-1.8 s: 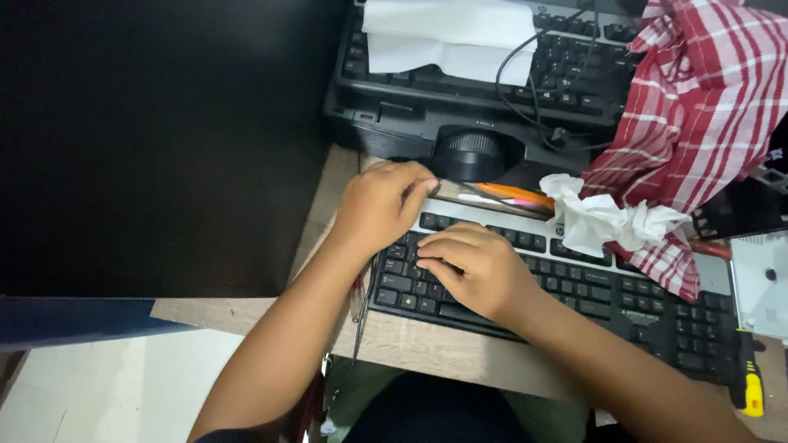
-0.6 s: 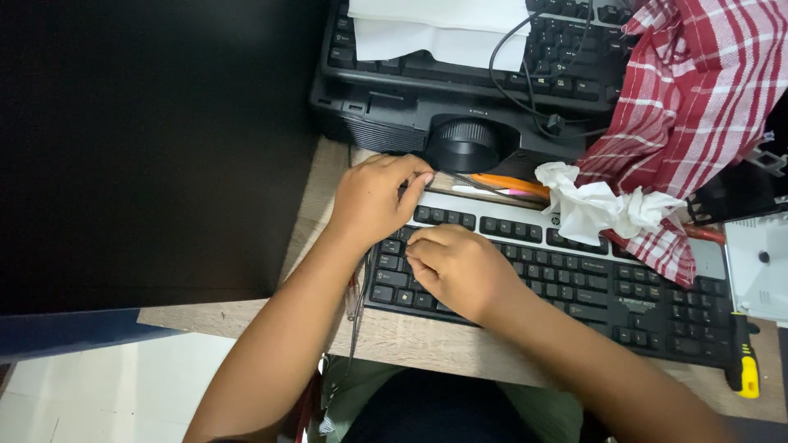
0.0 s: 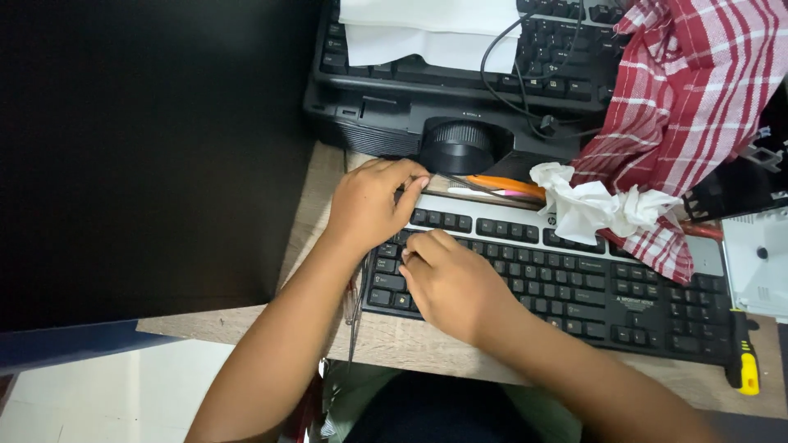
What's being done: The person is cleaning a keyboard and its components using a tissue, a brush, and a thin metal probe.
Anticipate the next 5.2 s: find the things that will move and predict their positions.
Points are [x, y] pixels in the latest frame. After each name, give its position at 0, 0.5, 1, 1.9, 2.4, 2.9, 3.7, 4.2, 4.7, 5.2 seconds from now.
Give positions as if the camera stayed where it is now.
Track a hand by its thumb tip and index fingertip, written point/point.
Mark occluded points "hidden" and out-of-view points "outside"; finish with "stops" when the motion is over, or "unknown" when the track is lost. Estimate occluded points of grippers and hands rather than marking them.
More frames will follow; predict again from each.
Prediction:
left hand: [421, 181]/[423, 176] [422, 184]/[425, 178] [432, 218]/[430, 212] [430, 197]/[426, 205] [431, 198]/[428, 204] [421, 192]/[419, 187] stops
right hand: [404, 269]/[411, 268] [404, 272]/[407, 268] [409, 274]/[409, 268] [400, 315]/[406, 255] [403, 315]/[411, 256] [410, 324]/[425, 247] [387, 325]/[391, 252] [383, 320]/[390, 254] [387, 319]/[412, 255] [380, 309]/[407, 251]

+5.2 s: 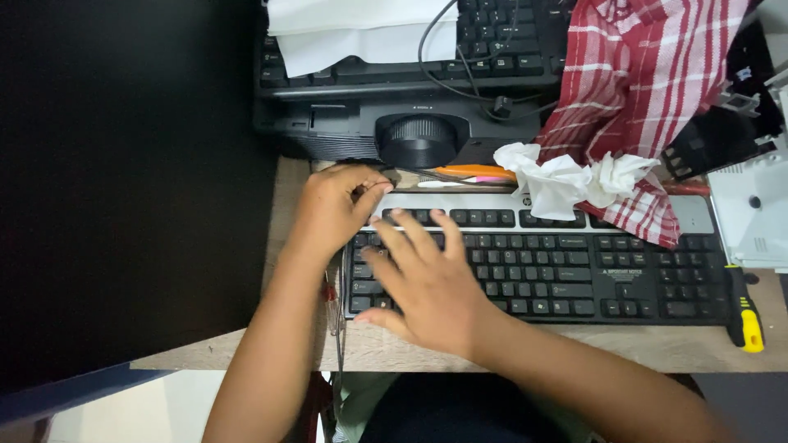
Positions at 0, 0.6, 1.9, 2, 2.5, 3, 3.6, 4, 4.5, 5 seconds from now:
large crumpled white tissue: [547, 182] [547, 182] [547, 182] [547, 182] [543, 177] [554, 168] [469, 188] [484, 203] [483, 203] [477, 202]
small black keycap: hidden hidden hidden hidden [393, 183] [385, 180] [445, 181] [451, 195] stops
left hand: [387, 186]/[384, 182] [386, 185]/[385, 183] [386, 185]/[384, 184] [385, 184]/[384, 186] [393, 189]/[388, 175] [388, 183]/[393, 171] [451, 194]/[452, 156] [455, 206]/[456, 182] [451, 205]/[451, 193] [451, 198]/[441, 198]
right hand: [357, 316]/[379, 253] [372, 315]/[389, 258] [365, 324]/[388, 257] [362, 325]/[387, 256] [509, 199]/[522, 175] [547, 176]/[571, 188] [477, 196]/[464, 183] [471, 207]/[467, 188] [463, 215]/[476, 190] [455, 212]/[466, 183]

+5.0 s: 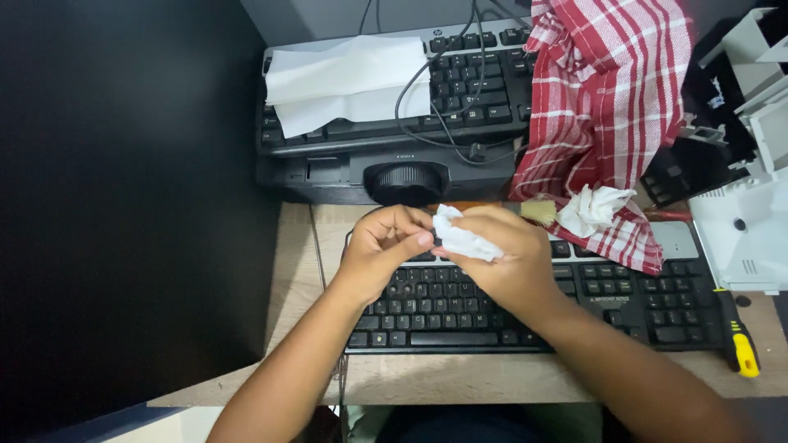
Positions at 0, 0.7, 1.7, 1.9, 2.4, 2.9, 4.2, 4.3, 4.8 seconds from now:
large crumpled white tissue: [464, 237] [473, 234] [471, 240] [471, 239] [462, 245] [476, 241] [485, 220] stops
small black keycap: [436, 239] [436, 239] [438, 239] [435, 238] [438, 236] [439, 239] [428, 262] [428, 271] [393, 290]
left hand: [434, 238]/[425, 238] [433, 238]/[435, 224] [436, 239]/[428, 235] [431, 237]/[424, 234] [438, 244]/[432, 235] [447, 246]/[441, 224] [430, 255]/[426, 255] [432, 265]/[427, 257] [385, 220]/[336, 165]
right hand: [439, 251]/[446, 224] [446, 246]/[462, 227] [441, 249]/[452, 241] [458, 241]/[469, 236] [450, 239]/[451, 235] [451, 233]/[451, 230] [440, 266]/[419, 254] [436, 275]/[420, 264] [394, 299]/[393, 296]

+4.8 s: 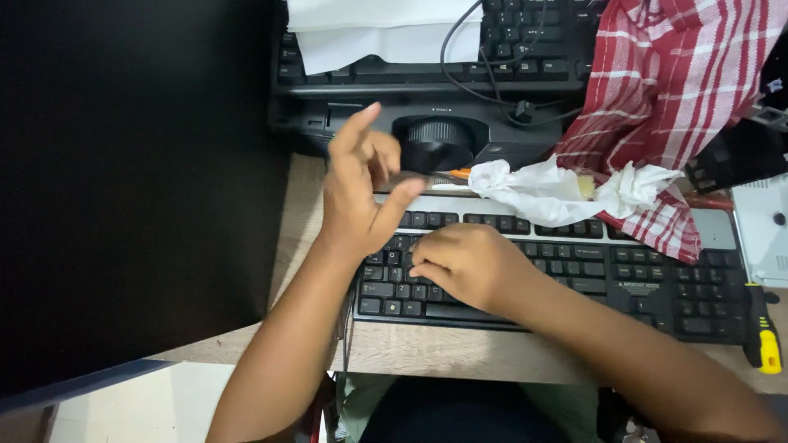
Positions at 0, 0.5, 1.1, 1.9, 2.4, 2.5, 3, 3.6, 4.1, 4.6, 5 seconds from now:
large crumpled white tissue: [532, 191] [532, 191] [532, 191] [532, 191] [532, 191] [532, 191] [532, 191] [535, 167] [584, 161] [599, 180] [599, 180]
thin metal probe with red handle: [339, 225] [339, 225] [339, 225] [339, 225] [339, 225] [339, 225] [339, 225] [339, 225] [339, 225] [334, 259] [268, 356]
left hand: [420, 177]/[371, 109] [419, 221]/[405, 214] [398, 250]/[406, 243] [398, 251]/[402, 248] [401, 252]/[405, 249] [401, 254]/[406, 251] [416, 248]/[425, 245] [433, 250]/[438, 246] [374, 231]/[353, 218] [327, 299]/[315, 297] [255, 382]/[251, 375]
right hand: [415, 267]/[413, 264] [410, 264]/[413, 272] [414, 259]/[410, 263] [420, 271]/[413, 264] [420, 278]/[415, 273] [417, 275]/[413, 270] [485, 222]/[471, 221] [509, 206]/[510, 198] [589, 199]/[597, 185] [479, 258]/[478, 249] [464, 266]/[465, 260]

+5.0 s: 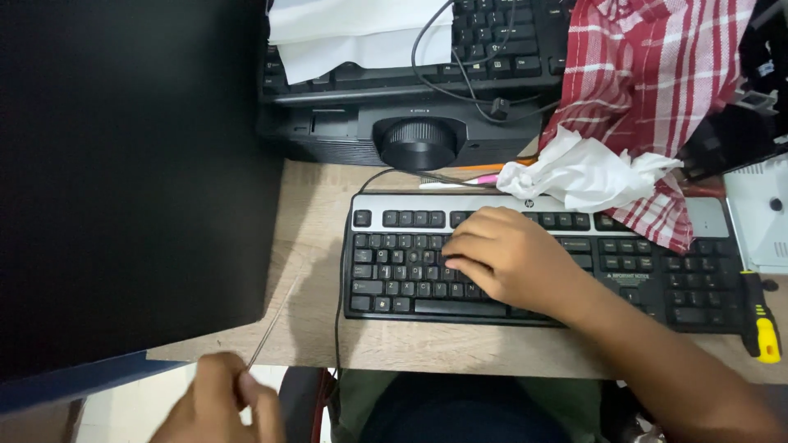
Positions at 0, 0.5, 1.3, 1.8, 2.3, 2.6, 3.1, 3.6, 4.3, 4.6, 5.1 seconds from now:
thin metal probe with red handle: [256, 352] [307, 346] [315, 333] [316, 328] [314, 331] [314, 328] [316, 327] [319, 327] [324, 326] [274, 319] [327, 258]
small black keycap: [428, 257] [428, 257] [428, 257] [428, 257] [428, 257] [428, 257] [427, 257] [427, 254] [432, 258] [459, 234] [470, 233]
left hand: [248, 378]/[244, 371] [257, 386]/[260, 407] [263, 372]/[264, 395] [279, 359]/[274, 359] [277, 360]/[270, 362] [276, 355]/[274, 351] [280, 351]/[277, 352] [285, 348]/[282, 355] [289, 351]/[290, 352] [272, 340]/[261, 330] [314, 283]/[302, 278]
right hand: [446, 262]/[447, 256] [445, 276]/[430, 272] [426, 324]/[418, 278] [431, 321]/[419, 276] [432, 317]/[422, 279] [435, 270]/[426, 247] [432, 268]/[425, 250] [443, 265]/[415, 260] [434, 264]/[420, 253] [455, 249]/[454, 207] [467, 249]/[465, 206]

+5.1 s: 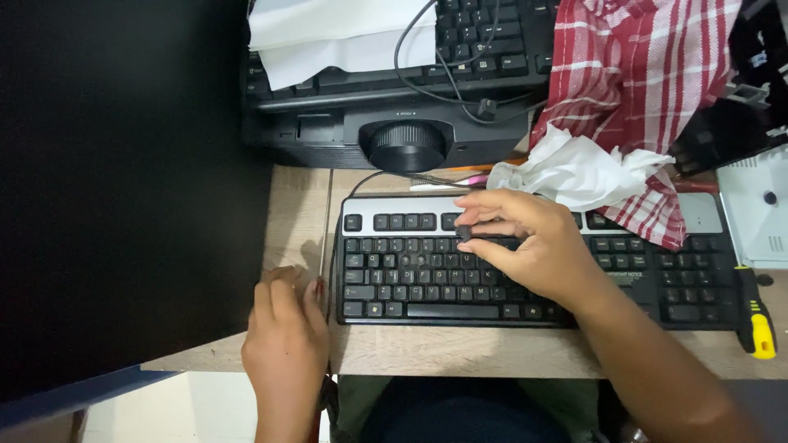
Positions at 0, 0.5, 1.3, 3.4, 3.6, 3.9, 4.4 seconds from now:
large crumpled white tissue: [566, 171] [566, 171] [566, 171] [566, 171] [566, 171] [540, 175] [571, 162]
thin metal probe with red handle: [323, 261] [328, 231] stops
small black keycap: [464, 233] [477, 222] [467, 212] [459, 203] [456, 200] [456, 201] [450, 202]
left hand: [310, 287]/[297, 282] [468, 231]/[444, 138] [468, 225]/[467, 201] [456, 215]/[459, 191] [453, 213]/[457, 190] [460, 218]/[455, 198] [457, 213]/[432, 207]
right hand: [462, 249]/[459, 206] [475, 240]/[492, 176] [525, 186]/[535, 170] unknown

